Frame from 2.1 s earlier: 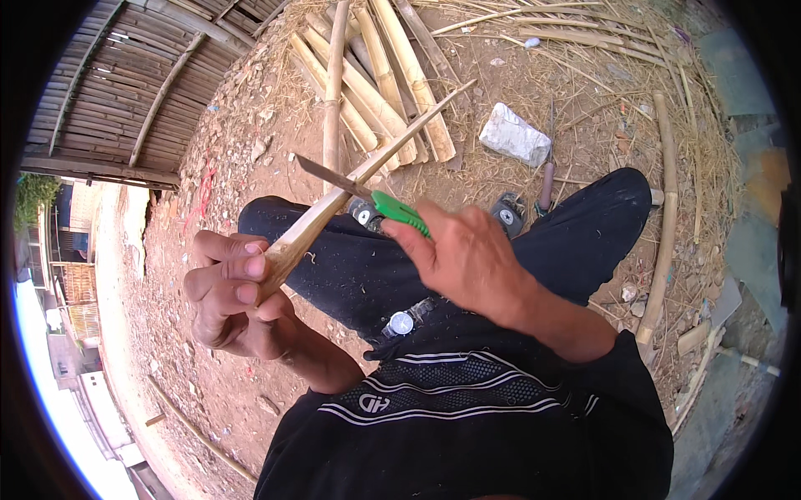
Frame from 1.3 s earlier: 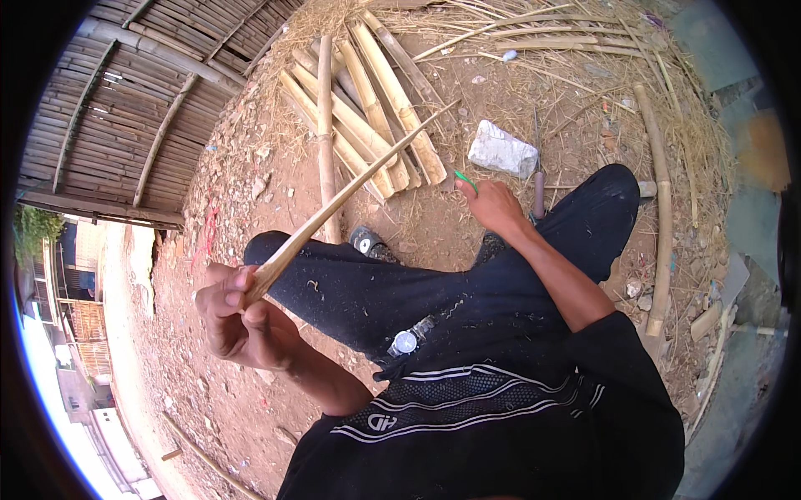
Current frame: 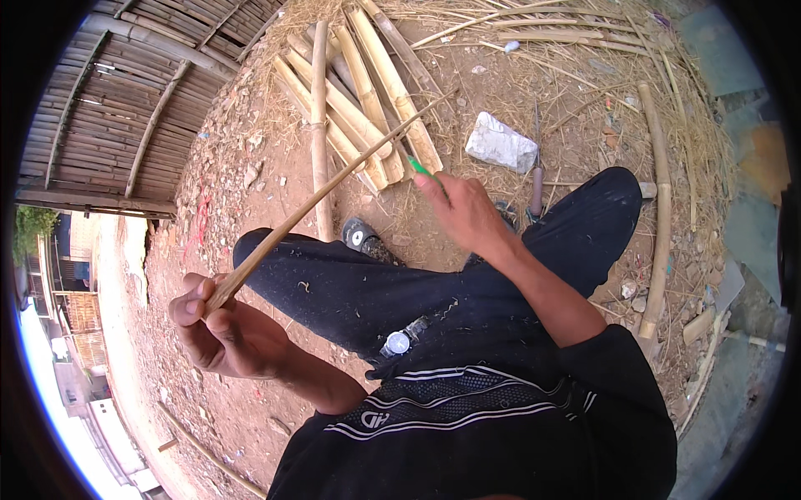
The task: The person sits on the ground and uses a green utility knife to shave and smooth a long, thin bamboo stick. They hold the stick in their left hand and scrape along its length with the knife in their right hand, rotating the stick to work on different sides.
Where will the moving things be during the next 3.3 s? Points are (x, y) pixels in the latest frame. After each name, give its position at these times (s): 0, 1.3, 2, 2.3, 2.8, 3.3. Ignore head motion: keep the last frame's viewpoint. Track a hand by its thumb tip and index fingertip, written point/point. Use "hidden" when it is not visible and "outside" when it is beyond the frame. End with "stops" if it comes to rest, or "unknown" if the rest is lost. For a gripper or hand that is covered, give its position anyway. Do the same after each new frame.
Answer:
long thin bamboo stick: (330, 186) (339, 162) (344, 153) (324, 148) (292, 169) (293, 122)
green utility knife: (417, 166) (381, 161) (402, 131) (374, 133) (345, 173) (447, 128)
left hand: (214, 327)/(199, 304) (176, 299)/(168, 281) (169, 303)/(164, 284) (153, 261)/(154, 255) (71, 336)/(70, 303) (44, 258)/(57, 214)
right hand: (422, 180)/(437, 198) (396, 162)/(424, 194) (409, 135)/(430, 160) (373, 135)/(394, 154) (362, 171)/(394, 199) (433, 132)/(451, 161)

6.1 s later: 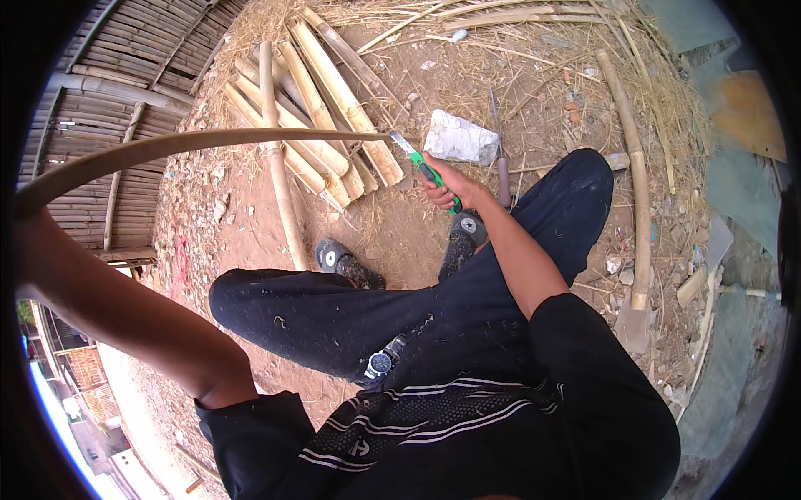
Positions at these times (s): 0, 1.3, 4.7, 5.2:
green utility knife: (423, 167) (442, 208) stops
machete: (499, 146) (551, 121) (465, 158) (501, 132)
right hand: (423, 157)/(437, 187) (533, 225)/(532, 218) (473, 197)/(480, 208) (489, 164)/(496, 170)

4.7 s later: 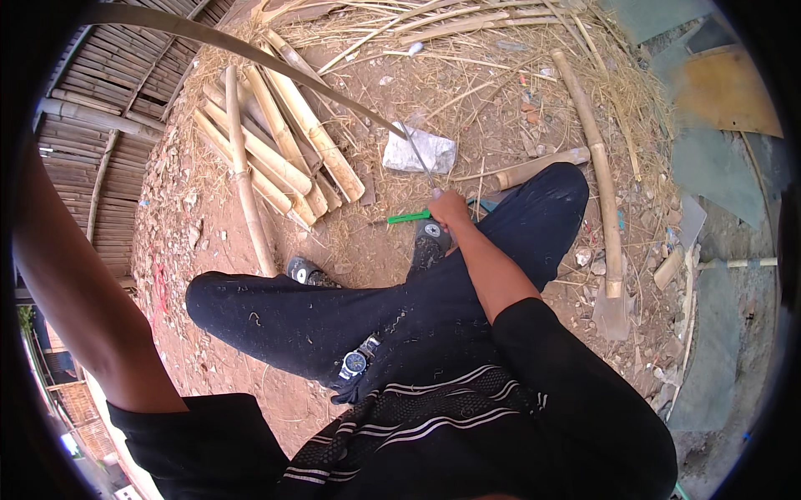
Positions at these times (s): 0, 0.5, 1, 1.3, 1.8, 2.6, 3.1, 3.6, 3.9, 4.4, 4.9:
long thin bamboo stick: hidden hidden (143, 90) (301, 212) (335, 220) (352, 244) (321, 238) (294, 189) (275, 181) (231, 194) (244, 196)
green utility knife: (404, 217) (404, 217) (404, 217) (404, 217) (404, 217) (404, 217) (404, 217) (398, 225) (411, 241) (346, 162) (314, 261)
machete: (423, 166) (456, 137) (466, 142) stops
right hand: (433, 203)/(441, 213) (445, 169)/(452, 174) (355, 145)/(344, 164) (324, 151)/(311, 165) (345, 181)/(340, 195) (355, 239)/(356, 239) (402, 200)/(396, 180) (415, 219)/(412, 212) (408, 225)/(406, 216) (356, 181)/(359, 179) (309, 284)/(329, 245)

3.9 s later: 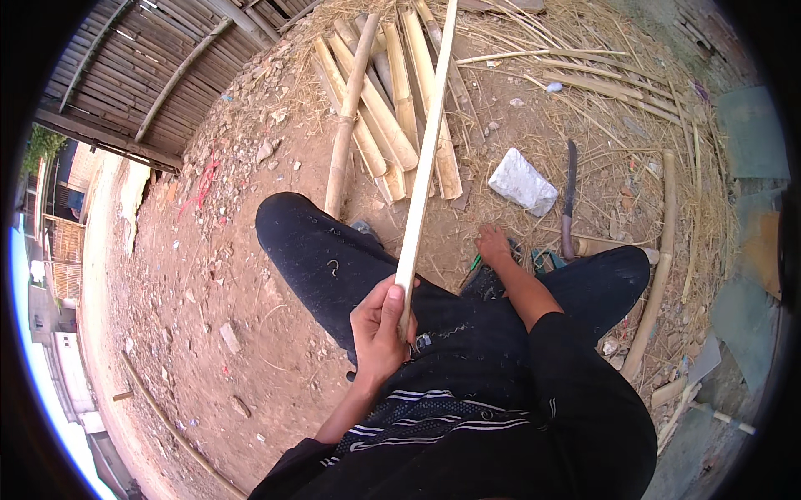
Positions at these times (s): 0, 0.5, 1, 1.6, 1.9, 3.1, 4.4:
long thin bamboo stick: (427, 156) (379, 144) (409, 159) (418, 160) (414, 143) (407, 162) (446, 175)
green utility knife: (476, 261) (486, 172) (440, 256) (472, 122) (448, 200) (437, 237) (459, 253)
left hand: (395, 287)/(415, 279) (379, 291)/(388, 279) (386, 321)/(400, 300) (394, 339)/(408, 322) (388, 336)/(403, 317) (395, 331)/(411, 328) (365, 339)/(401, 354)
right hand: (481, 246)/(482, 236) (487, 194)/(486, 192) (428, 278)/(459, 248) (457, 165)/(487, 171) (439, 218)/(472, 200) (434, 232)/(474, 221) (438, 285)/(486, 246)

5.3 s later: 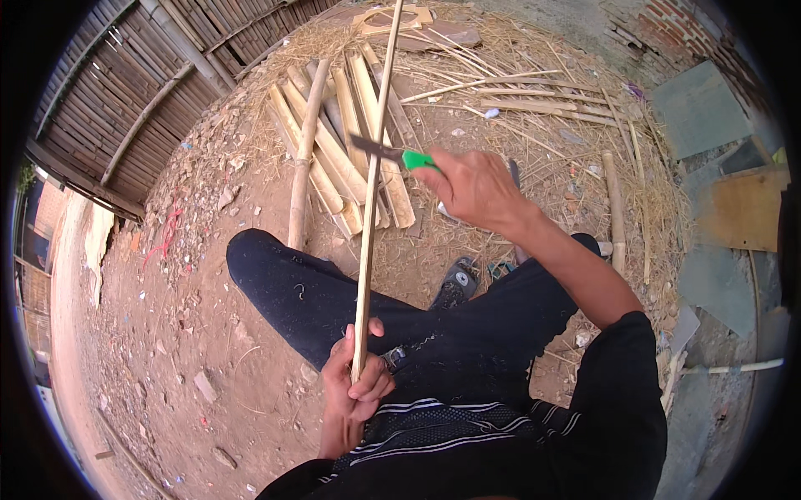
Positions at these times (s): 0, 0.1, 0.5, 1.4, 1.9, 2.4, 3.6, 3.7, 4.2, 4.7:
long thin bamboo stick: (372, 187) (379, 178) (394, 178) (422, 157) (414, 148) (427, 124) (424, 185) (437, 182) (376, 209) (402, 203)
green utility knife: (412, 159) (484, 92) (421, 239) (442, 186) (503, 114) (448, 221) (477, 140) (494, 137) (422, 237) (484, 70)
left hand: (345, 332)/(380, 332) (337, 338)/(372, 339) (348, 334)/(397, 333) (368, 346)/(398, 341) (389, 342)/(382, 320) (385, 351)/(390, 332) (376, 355)/(397, 361) (381, 353)/(401, 358) (366, 297)/(401, 308) (387, 320)/(403, 332)
right hand: (434, 160)/(460, 159) (476, 104)/(493, 119) (436, 251)/(458, 224) (446, 179)/(465, 170) (506, 123)/(503, 146) (445, 241)/(463, 212) (440, 150)/(442, 172) (455, 146)/(451, 172) (422, 246)/(438, 232) (482, 98)/(492, 102)

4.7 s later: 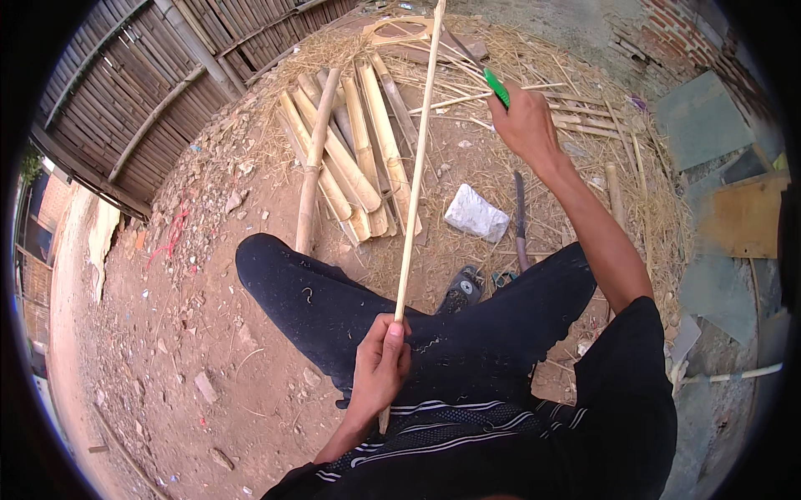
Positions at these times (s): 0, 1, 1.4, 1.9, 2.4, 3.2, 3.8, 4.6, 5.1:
long thin bamboo stick: (413, 206) (431, 188) (389, 162) (422, 187) (427, 181) (439, 185) (413, 197) (389, 217) (416, 221)
green utility knife: (492, 81) (502, 144) (461, 165) (458, 72) (478, 49) (506, 55) (438, 189) (432, 151) (436, 174)
left hand: (397, 319)/(411, 332) (401, 332)/(404, 335) (396, 262)/(400, 279) (405, 300)/(411, 323) (406, 305)/(413, 329) (406, 304)/(421, 335) (404, 287)/(413, 312) (397, 291)/(404, 312) (398, 306)/(417, 326)
right hand: (489, 108)/(500, 112) (451, 176)/(477, 195) (425, 167)/(453, 182) (468, 93)/(478, 94) (487, 68)/(496, 76) (519, 79)/(525, 85) (461, 179)/(471, 181) (454, 168)/(470, 181) (410, 200)/(423, 226)

